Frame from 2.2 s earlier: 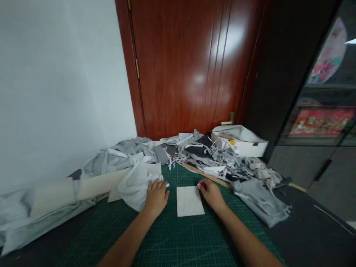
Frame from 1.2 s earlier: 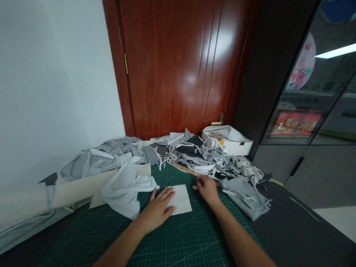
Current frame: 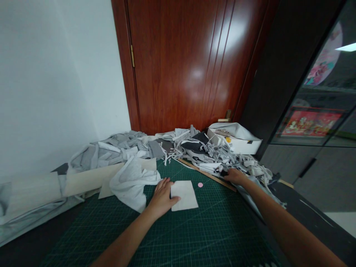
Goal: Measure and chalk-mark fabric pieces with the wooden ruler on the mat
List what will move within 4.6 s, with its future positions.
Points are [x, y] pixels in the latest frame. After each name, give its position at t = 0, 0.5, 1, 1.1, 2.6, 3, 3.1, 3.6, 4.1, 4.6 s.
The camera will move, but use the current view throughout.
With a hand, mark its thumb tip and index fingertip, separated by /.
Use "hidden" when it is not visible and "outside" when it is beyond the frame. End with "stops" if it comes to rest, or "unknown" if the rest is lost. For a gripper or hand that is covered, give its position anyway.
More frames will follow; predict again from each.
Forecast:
small cream fabric square: [184, 195] [182, 194] [182, 193] [181, 193] [216, 153] [196, 151] [191, 151] [172, 157] [204, 157] [189, 148]
tangle of fabric offcuts: [181, 150] [181, 150] [181, 150] [181, 150] [181, 150] [181, 150] [181, 150] [181, 147] [202, 154] [207, 156]
left hand: [177, 199]/[174, 185] [173, 191]/[173, 189] [178, 187]/[176, 186] [177, 187]/[175, 186] [181, 192]/[181, 196] [181, 192]/[181, 197] [181, 193]/[181, 198] [180, 195]/[181, 201] [180, 194]/[181, 200] [182, 193]/[181, 200]
right hand: [225, 177]/[228, 179] [227, 173]/[227, 170] [187, 185]/[184, 184] [193, 178]/[186, 185] [223, 150]/[221, 152] unknown

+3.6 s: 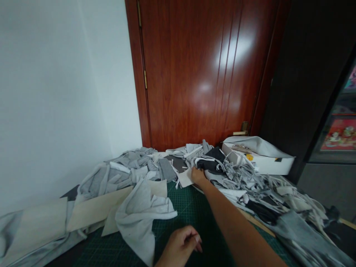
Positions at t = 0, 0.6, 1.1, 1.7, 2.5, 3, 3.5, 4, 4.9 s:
small cream fabric square: [186, 177] [223, 178] [206, 168] [185, 167] [185, 167] [185, 167] [185, 167] [185, 167] hidden
small cream fabric square: [159, 188] [159, 188] [159, 188] [159, 188] [159, 188] [159, 190] [179, 202] [186, 223] [184, 170]
pale grey cloth: [140, 216] [140, 216] [140, 216] [140, 216] [140, 213] [101, 220] stops
tangle of fabric offcuts: [196, 166] [221, 174] [227, 178] stops
left hand: [199, 236]/[200, 245] [198, 236]/[200, 244] [202, 234]/[201, 244] [202, 234]/[201, 246] [149, 217]/[154, 211] [163, 201]/[163, 188] [172, 192]/[174, 190] [183, 211]/[183, 203] [184, 209]/[183, 208]
right hand: [190, 173]/[192, 171] [224, 175]/[225, 175] [214, 161]/[214, 162] [200, 178]/[197, 176] [208, 208]/[205, 199] [221, 209]/[216, 206] [221, 208]/[220, 206] [215, 208]/[214, 206] [186, 161]/[188, 161]

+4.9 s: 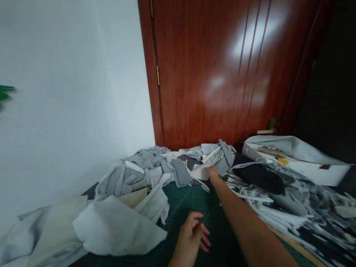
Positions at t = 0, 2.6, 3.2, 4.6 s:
small cream fabric square: [200, 172] [210, 174] stops
folded cream fabric strip: [133, 198] [132, 205] [174, 242] outside
left hand: [206, 221]/[203, 218] [130, 208]/[136, 198] [176, 210]/[177, 204] [202, 235]/[210, 219]
right hand: [203, 162]/[204, 162] [222, 233]/[215, 222] [224, 233]/[216, 225] [240, 227]/[232, 217]

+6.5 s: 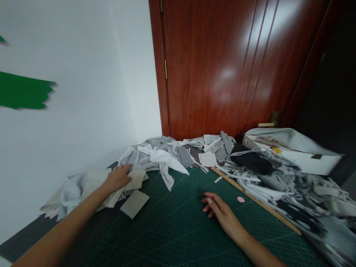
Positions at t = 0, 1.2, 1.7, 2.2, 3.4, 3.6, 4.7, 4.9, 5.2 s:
pale grey cloth: [162, 161] [134, 171] [130, 170] stops
folded cream fabric strip: [127, 185] [121, 201] stops
large cream fabric piece: hidden [180, 141] [180, 141] [180, 141] [174, 148] [181, 170] [216, 223] [217, 221] [216, 219]
grey fabric scrap: [184, 156] [184, 156] [186, 154] [165, 148] hidden hidden [157, 155] stops
left hand: [129, 176]/[133, 166] [133, 162]/[134, 164] [181, 160]/[181, 153] [156, 150]/[157, 153] [183, 128]/[178, 135] [196, 151]/[188, 156] [218, 254]/[229, 228] [214, 243]/[220, 217] [207, 220]/[211, 204]
right hand: [208, 198]/[203, 195] [207, 198]/[200, 197] [206, 196]/[198, 199] [204, 197]/[197, 201] [206, 195]/[203, 188] [206, 197]/[209, 181] [220, 205]/[209, 197] [218, 207]/[209, 198] [213, 211]/[210, 196]

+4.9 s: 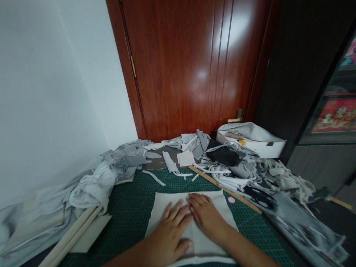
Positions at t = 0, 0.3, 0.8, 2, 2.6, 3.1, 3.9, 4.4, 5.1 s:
large cream fabric piece: [192, 226] [190, 224] [187, 224] [179, 208] [170, 207] [170, 207] [168, 206] [168, 209] [168, 209]
wooden ruler: [224, 189] [224, 189] [224, 189] [216, 183] [220, 194] [193, 224] [201, 226] [202, 229] [208, 230]
left hand: [191, 250]/[197, 219] [184, 226]/[188, 208] [178, 212]/[176, 194] [195, 227]/[194, 201] unknown
right hand: [195, 209]/[186, 201] [190, 214]/[187, 199] [195, 205]/[195, 192] [226, 191]/[225, 187] [214, 188]/[214, 191] [190, 216]/[191, 200] [205, 214]/[201, 203] [212, 218]/[204, 218] [217, 224]/[205, 214]

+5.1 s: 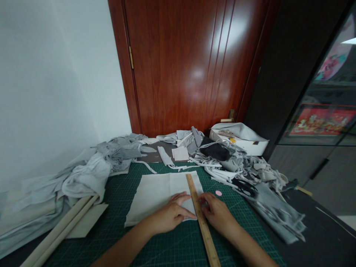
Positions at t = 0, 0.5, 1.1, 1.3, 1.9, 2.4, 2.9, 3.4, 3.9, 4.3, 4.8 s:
pink tailor's chalk: [219, 193] [219, 193] [219, 193] [219, 193] [219, 193] [219, 193] [219, 193] [217, 182] [210, 181] [205, 179] [196, 172]
left hand: [183, 218]/[198, 220] [183, 218]/[198, 222] [183, 216]/[196, 222] [183, 216]/[195, 221] [183, 219]/[194, 216] [190, 199]/[195, 193] [198, 200]/[198, 187] stops
right hand: [208, 209]/[198, 202] [202, 210]/[197, 201] [200, 199]/[196, 194] [199, 195]/[196, 191] [196, 193]/[196, 190] [197, 191]/[195, 190] [202, 190]/[195, 189] [218, 187]/[215, 185] [218, 190]/[218, 189] [204, 178]/[205, 179] [197, 171]/[196, 172]

